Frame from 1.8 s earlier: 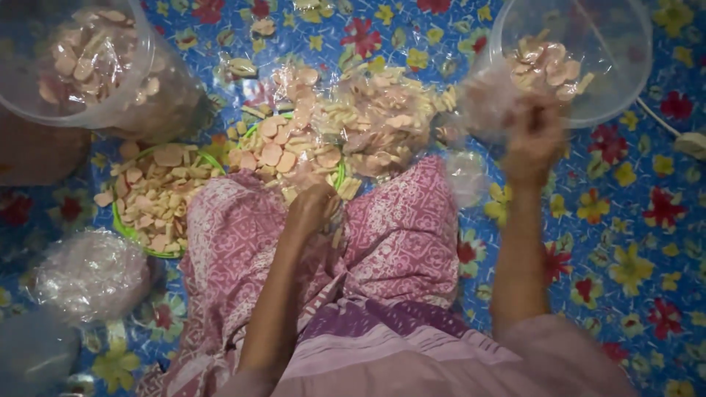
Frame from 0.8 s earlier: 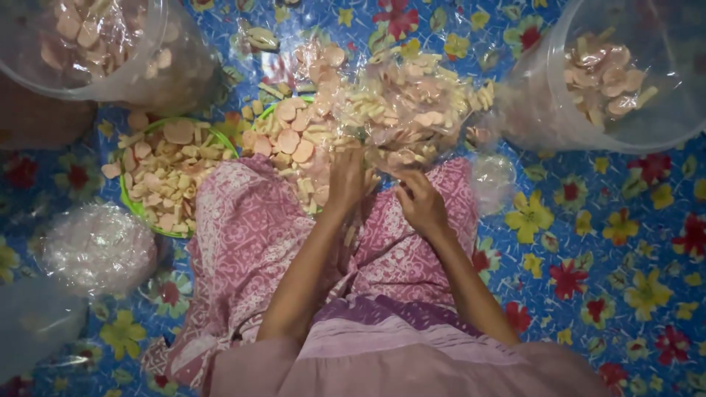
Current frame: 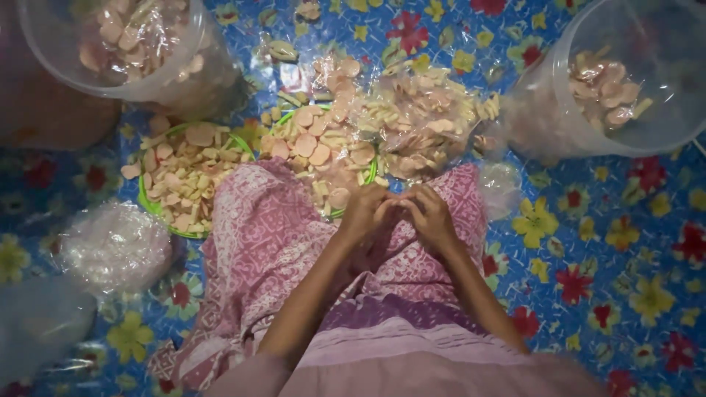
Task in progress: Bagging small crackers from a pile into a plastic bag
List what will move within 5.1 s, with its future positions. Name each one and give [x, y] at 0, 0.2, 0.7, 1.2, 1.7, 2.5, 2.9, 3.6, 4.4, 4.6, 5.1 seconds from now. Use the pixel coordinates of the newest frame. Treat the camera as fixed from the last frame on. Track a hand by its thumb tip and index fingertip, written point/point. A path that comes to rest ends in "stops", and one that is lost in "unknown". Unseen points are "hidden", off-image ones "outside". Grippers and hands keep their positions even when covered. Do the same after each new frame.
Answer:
small clear bag of crackers: [388, 218] [387, 224] [385, 225] [385, 221] [610, 100] [606, 90] stops
small clear bag of crackers: hidden hidden hidden hidden hidden [409, 155] [397, 151] [406, 154] [399, 183] [386, 195] [376, 206]
left hand: [396, 203]/[394, 200] [392, 210]/[390, 213] [375, 208]/[370, 216] [365, 198]/[371, 209] [355, 187]/[357, 198] [352, 182]/[355, 188] [351, 177]/[357, 179] [344, 177]/[340, 167] [349, 193]/[324, 168] [352, 194]/[351, 181] [366, 203]/[366, 199]
right hand: [401, 201]/[401, 200] [397, 213]/[398, 213] [391, 220]/[398, 220] [394, 215]/[398, 215] [645, 124]/[648, 132] [421, 137]/[418, 128] [372, 127]/[370, 121] [404, 152]/[402, 151] [396, 189]/[395, 189] [386, 196]/[386, 194] [374, 203]/[377, 198]

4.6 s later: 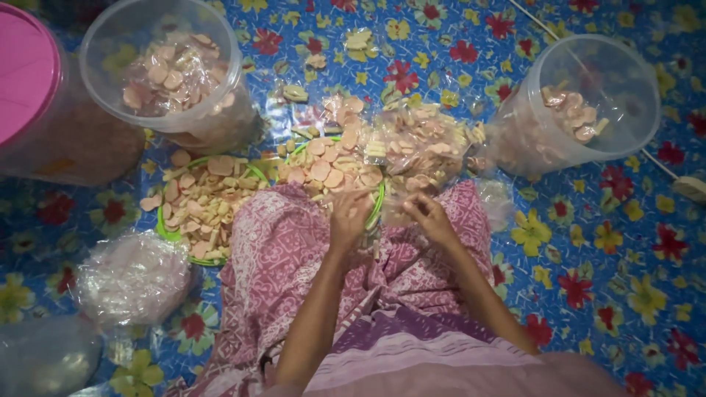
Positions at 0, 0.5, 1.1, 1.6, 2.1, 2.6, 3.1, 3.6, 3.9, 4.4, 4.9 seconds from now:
small clear bag of crackers: [395, 212] [385, 224] [381, 226] [380, 226] [394, 221] [587, 109] [571, 111] stops
small clear bag of crackers: hidden hidden hidden hidden hidden [357, 202] [350, 209] [371, 224] [374, 227] [377, 231] [381, 233]
left hand: [371, 204]/[369, 193] [382, 214]/[381, 210] [379, 209]/[378, 211] [377, 205]/[372, 212] [368, 192]/[372, 194] [362, 201]/[365, 198] [354, 201]/[356, 195] [376, 205]/[373, 196] [374, 202]/[371, 187] [381, 206]/[376, 195] [384, 213]/[383, 209]
right hand: [402, 204]/[401, 203] [390, 213]/[392, 209] [390, 212]/[390, 210] [389, 208]/[393, 209] [409, 205]/[411, 204] [638, 108]/[646, 99] [497, 169]/[498, 159] [390, 208]/[391, 183] [386, 204]/[385, 196] [387, 206]/[386, 202] [389, 214]/[389, 211]

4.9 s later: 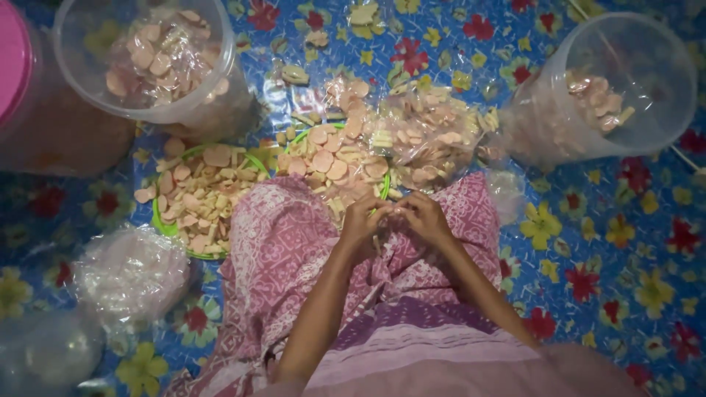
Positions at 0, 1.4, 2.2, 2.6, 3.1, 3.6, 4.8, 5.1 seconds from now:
small clear bag of crackers: [386, 224] [594, 100] stops
small clear bag of crackers: hidden hidden hidden [412, 154] [409, 156] [426, 160] [390, 223] [392, 223]
left hand: [392, 209]/[390, 205] [383, 204]/[385, 199] [380, 201]/[383, 197] [379, 199]/[381, 195] [377, 199]/[379, 195] [382, 194]/[381, 191] [391, 208]/[389, 214] [389, 207]/[388, 214]
right hand: [397, 210]/[397, 206] [574, 157]/[578, 151] [479, 165]/[479, 160] [406, 152]/[403, 145] [398, 135]/[398, 131] [447, 144]/[446, 141] [398, 215]/[403, 212] [403, 214]/[408, 212]

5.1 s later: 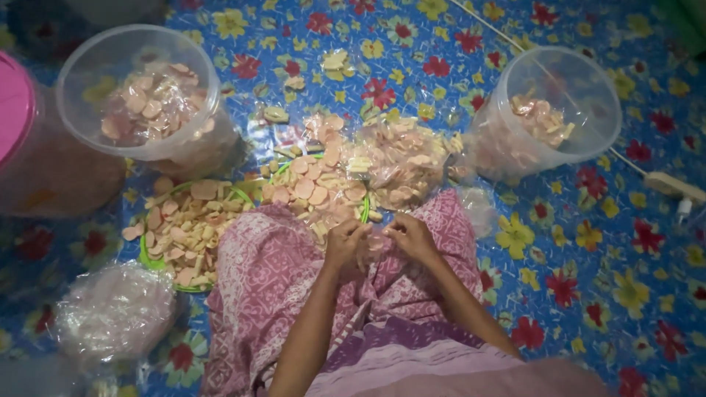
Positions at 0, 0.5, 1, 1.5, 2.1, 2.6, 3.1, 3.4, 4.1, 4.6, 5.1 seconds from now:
small clear bag of crackers: [376, 244] [425, 199] [535, 111] [539, 118] stops
small clear bag of crackers: hidden hidden hidden [413, 177] [417, 175] [409, 179] [402, 189] [381, 218] [372, 239] stops
left hand: [369, 226]/[369, 232] [359, 209]/[363, 208] [365, 215]/[367, 214] [369, 219]/[370, 215] [370, 220]/[371, 216] [370, 220]/[371, 214] [368, 220]/[369, 214] [375, 227]/[370, 210] [370, 223]/[371, 219] [362, 214]/[364, 216] [357, 212]/[362, 216]
right hand: [384, 233]/[388, 230] [438, 192]/[438, 187] [557, 95]/[571, 80] [451, 165]/[452, 153] [443, 165]/[443, 162] [438, 167]/[440, 164] [406, 194]/[414, 175] [383, 218]/[382, 200] [375, 224]/[377, 222] [376, 224]/[383, 222] [382, 220]/[388, 221]

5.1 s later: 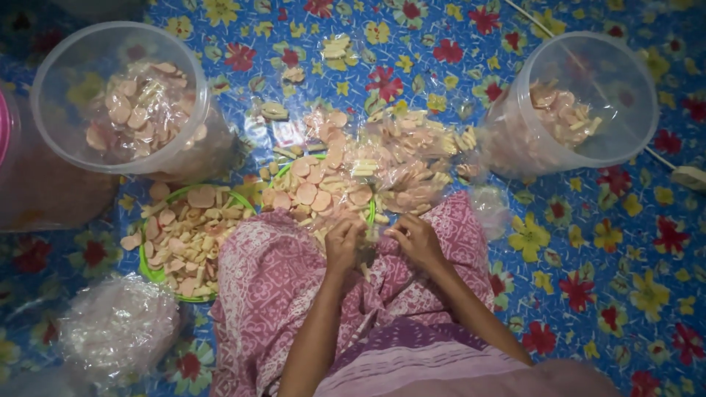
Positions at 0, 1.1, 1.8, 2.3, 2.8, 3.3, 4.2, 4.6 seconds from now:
small clear bag of crackers: [377, 243] [424, 197] [562, 116] stops
small clear bag of stick crackers: [363, 167] [363, 167] [363, 167] [363, 167] [365, 166] [368, 173] [368, 236] [367, 243]
left hand: [362, 224]/[367, 228] [381, 247]/[378, 232] [375, 249]/[378, 239] [375, 243]/[380, 236] [373, 240]/[376, 233] [371, 238]/[374, 232] [370, 231]/[368, 224] [374, 234]/[373, 230]
right hand: [389, 232]/[395, 232] [461, 212]/[463, 207] [519, 160]/[516, 160] [422, 183]/[413, 176] [377, 177]/[390, 168] [381, 182]/[384, 176] [377, 224]/[378, 221] [378, 232]/[381, 230]

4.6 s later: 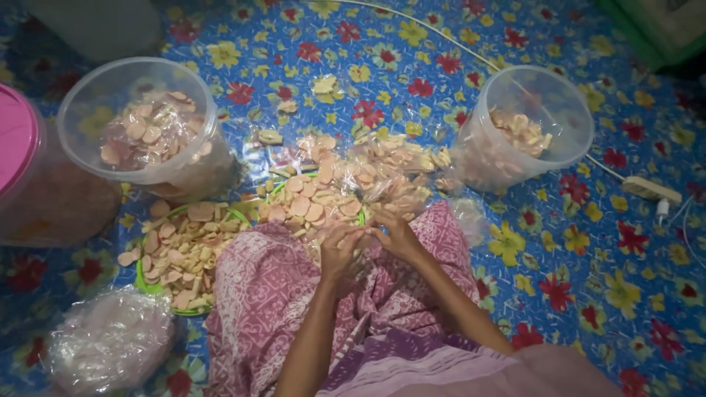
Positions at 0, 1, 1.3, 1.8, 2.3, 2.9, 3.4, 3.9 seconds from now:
small clear bag of stick crackers: [357, 245] [354, 247] [355, 242] [467, 143] [520, 131] stops
left hand: [364, 233]/[363, 229] [348, 224]/[352, 229] [344, 223]/[349, 228] [341, 217]/[348, 220] [340, 218]/[346, 219] [342, 218]/[348, 219] [346, 223]/[351, 222] [347, 226]/[353, 226]
right hand: [368, 231]/[370, 229] [364, 228]/[372, 226] [363, 222]/[371, 222] [493, 134]/[493, 137] [483, 146]/[491, 140] [391, 193]/[384, 178] [395, 196]/[393, 192] [414, 177]/[417, 175]

